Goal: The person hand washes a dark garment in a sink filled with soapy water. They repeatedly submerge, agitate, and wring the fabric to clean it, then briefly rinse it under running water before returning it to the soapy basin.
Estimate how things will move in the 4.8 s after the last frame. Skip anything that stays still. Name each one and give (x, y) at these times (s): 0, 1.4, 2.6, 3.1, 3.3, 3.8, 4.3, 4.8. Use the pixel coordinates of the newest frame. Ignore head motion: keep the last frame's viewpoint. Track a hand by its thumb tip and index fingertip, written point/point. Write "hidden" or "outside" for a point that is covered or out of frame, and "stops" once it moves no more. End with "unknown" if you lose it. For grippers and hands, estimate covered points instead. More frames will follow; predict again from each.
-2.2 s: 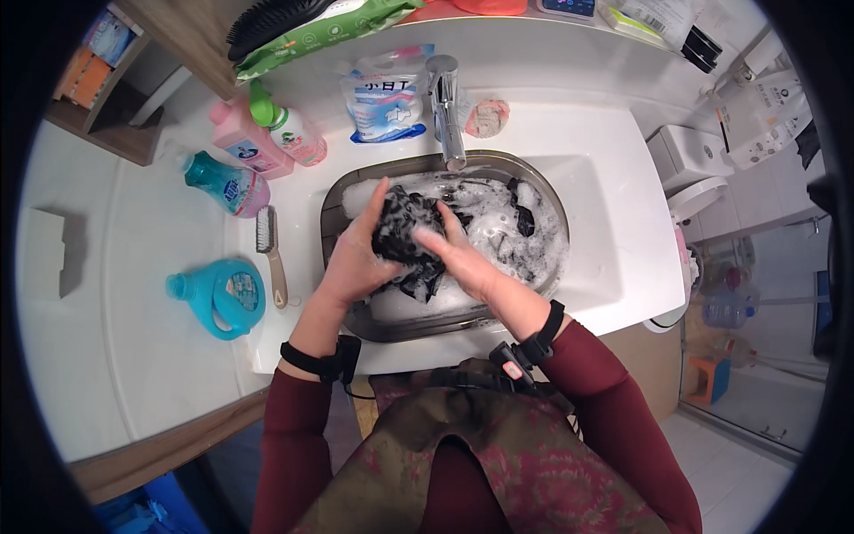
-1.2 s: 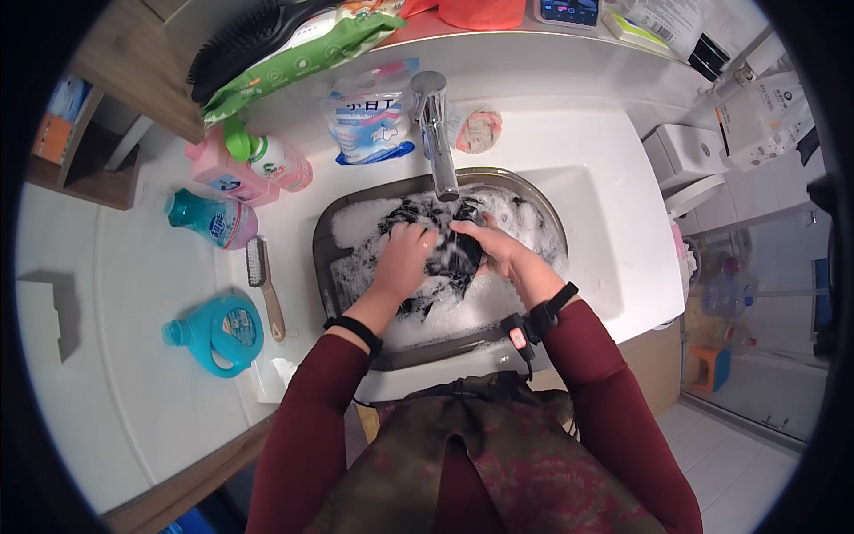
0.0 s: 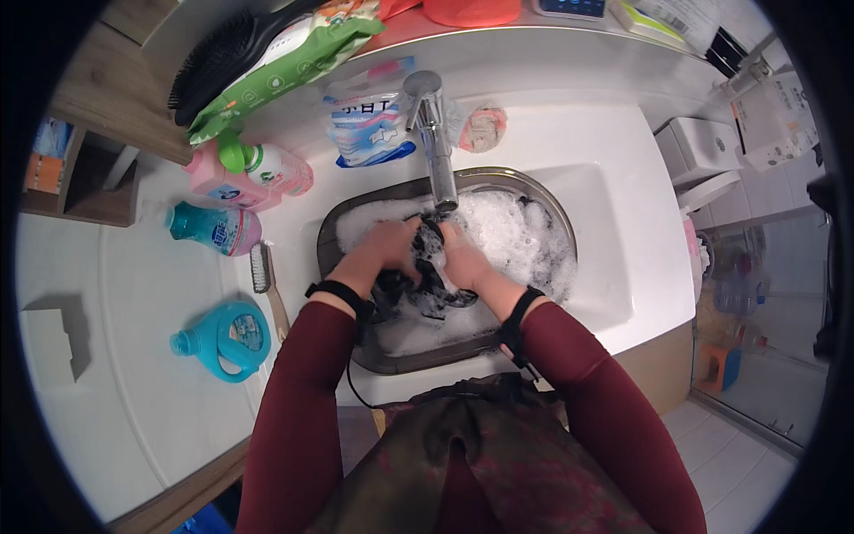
black garment: (424, 264) (413, 248) (424, 274) (445, 259) (443, 252) (424, 269) (422, 279) (425, 286)
left hand: (415, 283)/(417, 225) (409, 283)/(409, 264) (405, 325)/(414, 279) (428, 241)/(439, 228) (426, 243)/(432, 214) (412, 281)/(428, 218) (402, 299)/(420, 271) (415, 309)/(414, 269)
right hand: (445, 259)/(438, 229) (424, 262)/(414, 247) (437, 332)/(453, 269) (447, 271)/(470, 222) (443, 262)/(467, 217) (449, 291)/(423, 270) (424, 318)/(442, 252) (436, 325)/(438, 271)

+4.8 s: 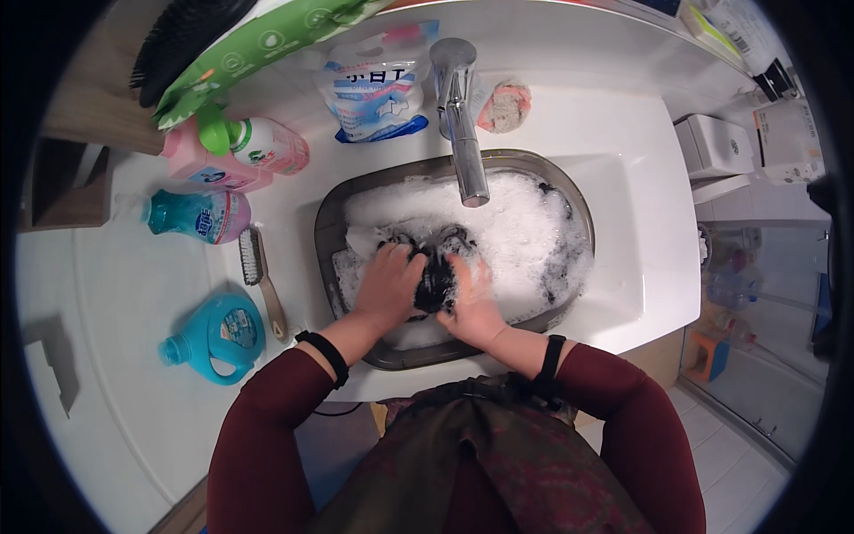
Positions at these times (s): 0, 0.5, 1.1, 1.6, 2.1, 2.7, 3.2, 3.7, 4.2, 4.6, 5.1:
black garment: (432, 274) (444, 238) (437, 271) (434, 291) (447, 249) (437, 269) (439, 281) (439, 225) (428, 256) (432, 275) (454, 251)
left hand: (420, 297)/(421, 257) (443, 256)/(441, 197) (404, 302)/(420, 245) (419, 302)/(426, 269) (444, 275)/(439, 222) (418, 302)/(422, 244) (429, 315)/(429, 260) (433, 260)/(429, 207) (412, 293)/(434, 250) (430, 315)/(435, 260) (451, 274)/(456, 217)
right hand: (442, 314)/(446, 258) (456, 238)/(477, 196) (452, 310)/(447, 247) (456, 323)/(444, 262) (455, 266)/(460, 209) (442, 291)/(453, 222) (449, 316)/(448, 248) (441, 258)/(451, 194) (447, 293)/(454, 216) (450, 326)/(451, 271) (460, 282)/(463, 226)

